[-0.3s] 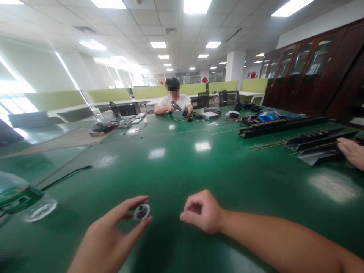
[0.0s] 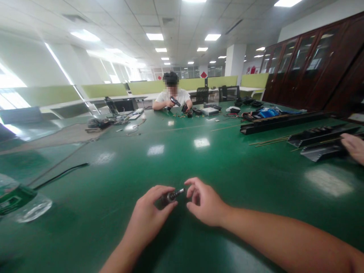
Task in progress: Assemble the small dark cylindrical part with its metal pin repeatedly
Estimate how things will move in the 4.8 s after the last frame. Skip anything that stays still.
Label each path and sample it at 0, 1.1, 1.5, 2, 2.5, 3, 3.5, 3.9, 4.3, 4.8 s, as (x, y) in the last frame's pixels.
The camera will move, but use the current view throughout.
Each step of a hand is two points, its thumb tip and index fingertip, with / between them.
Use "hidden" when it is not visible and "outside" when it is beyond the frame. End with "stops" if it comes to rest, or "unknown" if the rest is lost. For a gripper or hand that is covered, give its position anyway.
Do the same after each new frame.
dark cylindrical part with metal pin: (171, 197) (178, 206) stops
left hand: (174, 200)/(175, 192) (176, 211)/(180, 198) (177, 212)/(181, 199) (179, 213)/(182, 199) (178, 212)/(180, 204) stops
right hand: (189, 206)/(185, 185) (188, 212)/(183, 203) (188, 213)/(183, 204) (186, 212)/(184, 208) stops

